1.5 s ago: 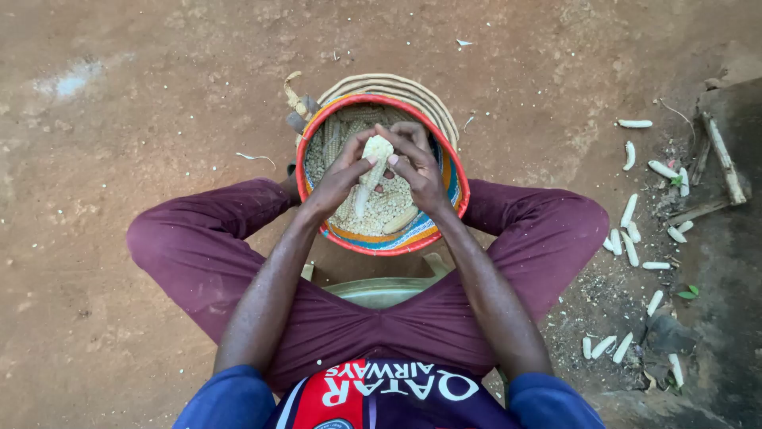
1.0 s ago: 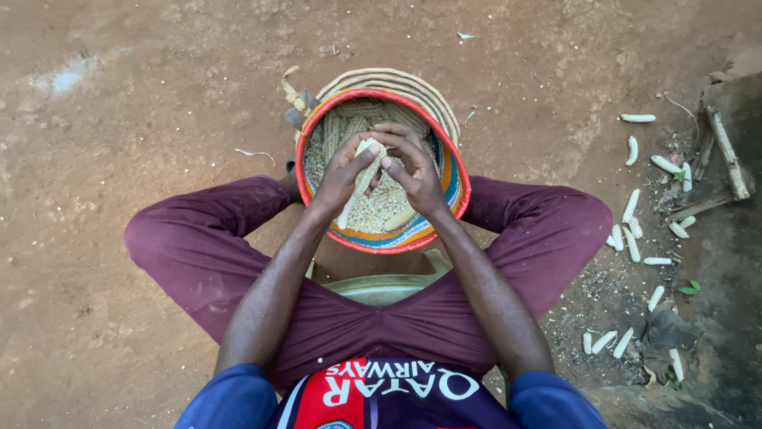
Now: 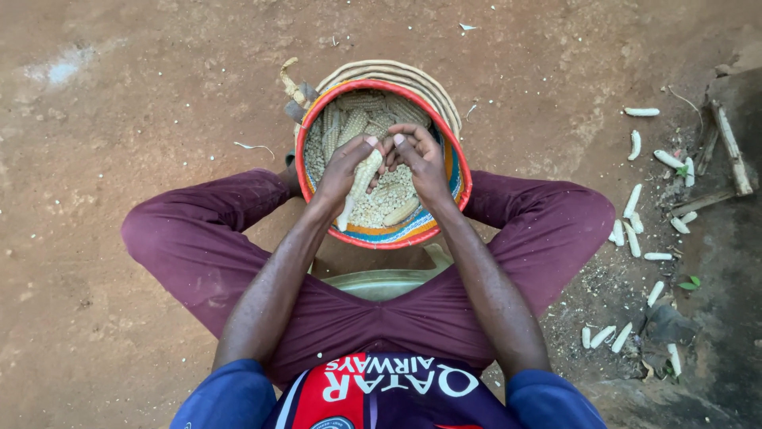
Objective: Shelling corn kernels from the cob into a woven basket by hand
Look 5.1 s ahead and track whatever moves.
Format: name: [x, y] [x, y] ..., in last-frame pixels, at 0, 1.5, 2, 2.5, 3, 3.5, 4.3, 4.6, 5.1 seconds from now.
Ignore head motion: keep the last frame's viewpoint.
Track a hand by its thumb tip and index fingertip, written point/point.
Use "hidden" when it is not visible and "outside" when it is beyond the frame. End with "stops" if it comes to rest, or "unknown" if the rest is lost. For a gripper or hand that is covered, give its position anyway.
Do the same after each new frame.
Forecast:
white corn cob: [361, 181] [380, 154] [399, 170] [392, 173] [379, 172] [376, 174] [376, 169] [371, 176] [387, 174]
strip of dry corn husk: hidden [385, 120] [409, 112] [511, 77] hidden hidden hidden hidden hidden
left hand: [375, 141]/[384, 151] [381, 163]/[383, 133] [398, 191]/[386, 159] [402, 193]/[392, 162] [384, 166]/[393, 151] [387, 154]/[394, 158] [386, 153]/[392, 139] [377, 141]/[391, 153] [375, 139]/[400, 138]
right hand: [396, 138]/[390, 128] [394, 144]/[391, 137] [422, 127]/[419, 127] [515, 101]/[516, 99] [472, 115]/[472, 102] [413, 142]/[404, 140] [400, 142]/[391, 134] [397, 142]/[389, 136] [390, 151]/[378, 136]

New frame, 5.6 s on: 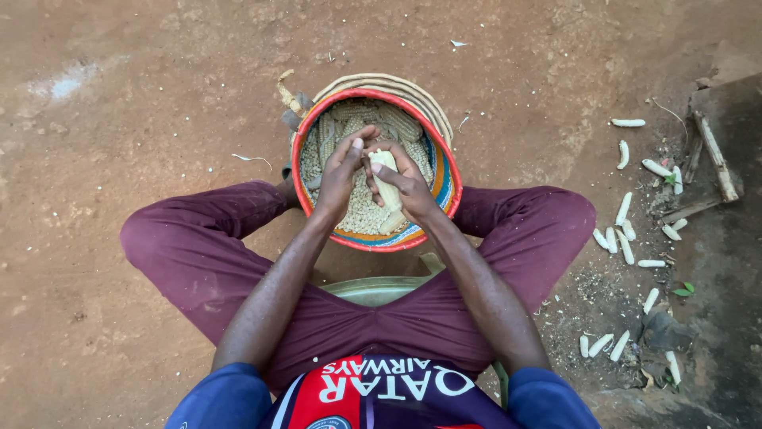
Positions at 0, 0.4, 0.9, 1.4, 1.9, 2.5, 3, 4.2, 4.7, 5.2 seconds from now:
white corn cob: [386, 179] [380, 178] [386, 183] [385, 182] [375, 187] [379, 186] [377, 186] [372, 175] [363, 163] [352, 163]
left hand: [357, 141]/[369, 126] [361, 140]/[373, 132] [371, 148]/[381, 139] [364, 145]/[376, 137] [368, 146]/[379, 139] [367, 147]/[379, 143] [368, 146]/[380, 141] [382, 167]/[381, 149] [366, 152]/[371, 126] [364, 149]/[362, 132]
right hand: [374, 167]/[369, 151] [379, 161]/[367, 148] [376, 157]/[368, 160] [374, 162]/[366, 155] [365, 172]/[361, 150] [366, 173]/[359, 157] [366, 174]/[360, 154] [395, 146]/[385, 127] [396, 149]/[392, 134] [394, 149]/[386, 141]

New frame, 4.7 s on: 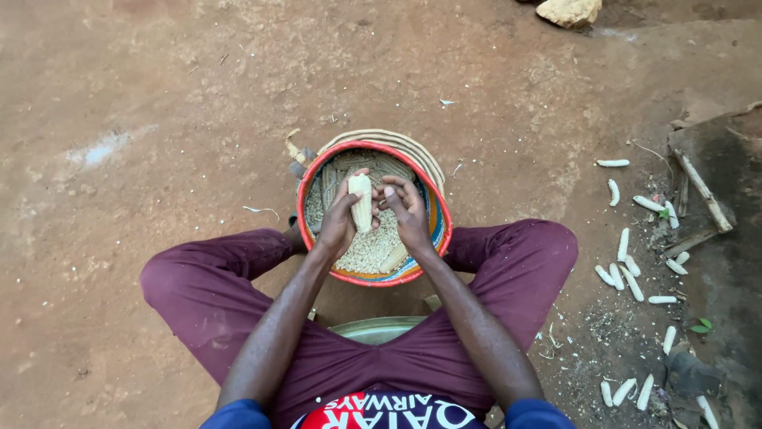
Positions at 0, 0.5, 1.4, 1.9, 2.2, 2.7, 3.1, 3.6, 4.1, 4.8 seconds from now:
white corn cob: [361, 203] [351, 203] [377, 210] [388, 197] [378, 192] [328, 182] [321, 176] [328, 180] [317, 174] [315, 173]
left hand: [362, 193]/[366, 171] [361, 191]/[359, 176] [366, 193]/[380, 178] [356, 188]/[369, 171] [373, 199]/[364, 174] [339, 185]/[321, 159] [334, 184]/[318, 156] [341, 185]/[326, 157] [322, 177]/[308, 150] [325, 181]/[309, 155]
right hand: [389, 189]/[386, 177] [388, 189]/[380, 183] [378, 205]/[371, 189] [387, 199]/[386, 174] [378, 200]/[383, 167] [354, 219]/[355, 213] [341, 229]/[361, 215] [329, 248]/[328, 223] [333, 200]/[330, 206] [383, 181]/[384, 181]

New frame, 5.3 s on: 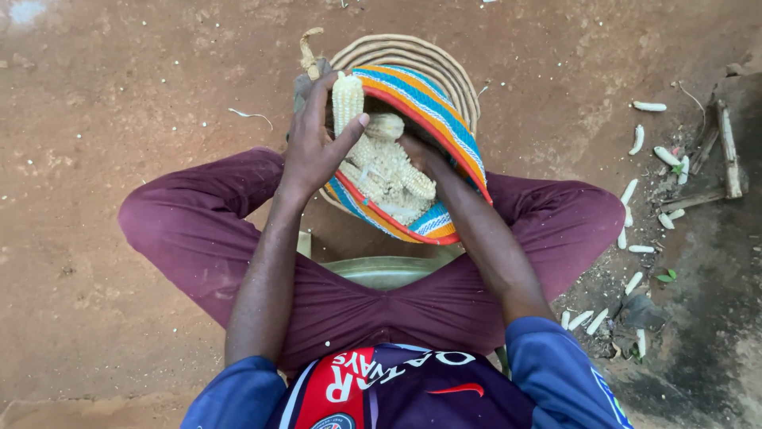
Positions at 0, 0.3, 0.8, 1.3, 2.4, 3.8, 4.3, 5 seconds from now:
white corn cob: [348, 107] [346, 107] [317, 79] [319, 115] [310, 106] [356, 149] [376, 155] [388, 156]
colorful woven basket with red rim: [402, 155] [404, 155] [403, 129] [402, 162] [403, 158] [395, 154] [403, 159] [403, 159]
left hand: [362, 117]/[339, 74] [360, 117]/[340, 76] [328, 79]/[305, 44] [334, 117]/[307, 81] [319, 98]/[308, 69] [356, 172]/[345, 147] [386, 148]/[386, 132] [388, 134]/[393, 116]
right hand: [375, 125]/[361, 120] [404, 99]/[406, 81] [371, 86]/[359, 87] [355, 122]/[351, 122] [384, 127]/[389, 98] [373, 174]/[367, 167] [393, 193]/[384, 178] [411, 161]/[407, 142]

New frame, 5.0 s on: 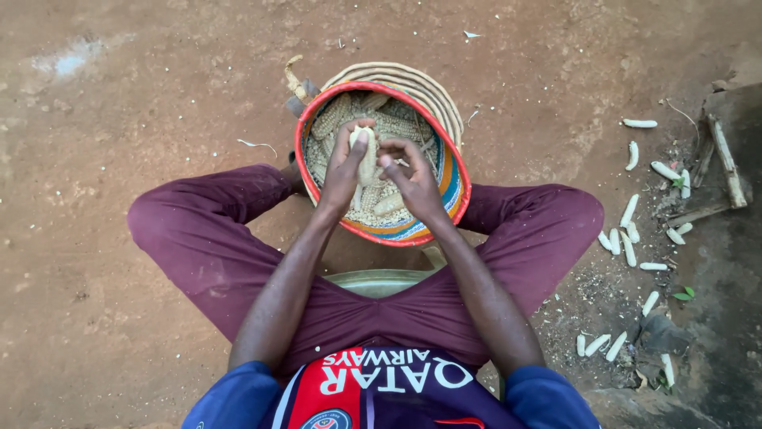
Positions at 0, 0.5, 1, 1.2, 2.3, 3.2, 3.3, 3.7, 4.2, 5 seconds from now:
white corn cob: [363, 155] [394, 168] [398, 167] [398, 167] [393, 166] [391, 165] [392, 167] [387, 165] [382, 166] [388, 169]
left hand: [361, 133]/[367, 120] [382, 152]/[398, 127] [382, 151]/[396, 132] [383, 150]/[395, 133] [377, 149]/[390, 134] [374, 149]/[386, 133] [377, 151]/[388, 136] [369, 151]/[381, 134] [372, 142]/[381, 133] [380, 145]/[390, 135]
right hand: [384, 158]/[381, 143] [400, 158]/[387, 133] [393, 167]/[387, 137] [393, 158]/[383, 136] [383, 168]/[381, 136] [385, 166]/[379, 137] [385, 162]/[379, 139] [385, 168]/[377, 137] [376, 172]/[372, 142] [379, 162]/[369, 148]

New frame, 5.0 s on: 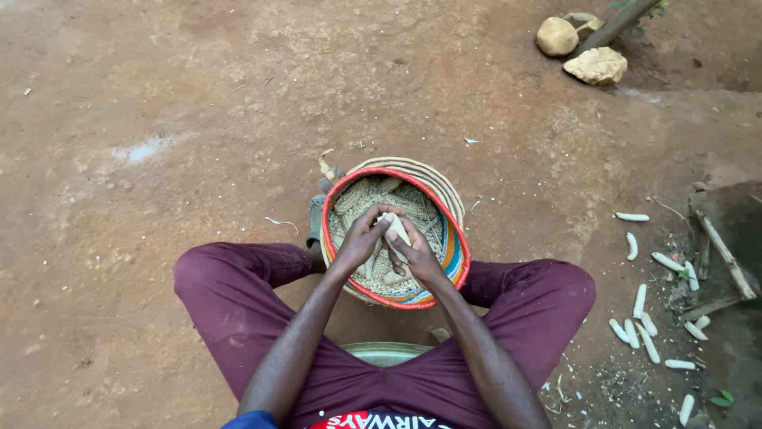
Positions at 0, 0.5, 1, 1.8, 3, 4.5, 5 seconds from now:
white corn cob: [398, 236] [392, 236] [392, 237] [387, 236] [392, 226] [378, 226] [379, 229]
left hand: [392, 215]/[400, 208] [389, 213]/[401, 210] [384, 212]/[394, 215] [378, 207]/[388, 215] [384, 209]/[391, 199] [368, 204]/[382, 206] [367, 202]/[383, 204]
right hand: [390, 230]/[383, 220] [390, 229]/[380, 215] [388, 237]/[382, 217] [383, 246]/[377, 217] [390, 236]/[387, 208] [384, 237]/[378, 247] [386, 227]/[374, 244]

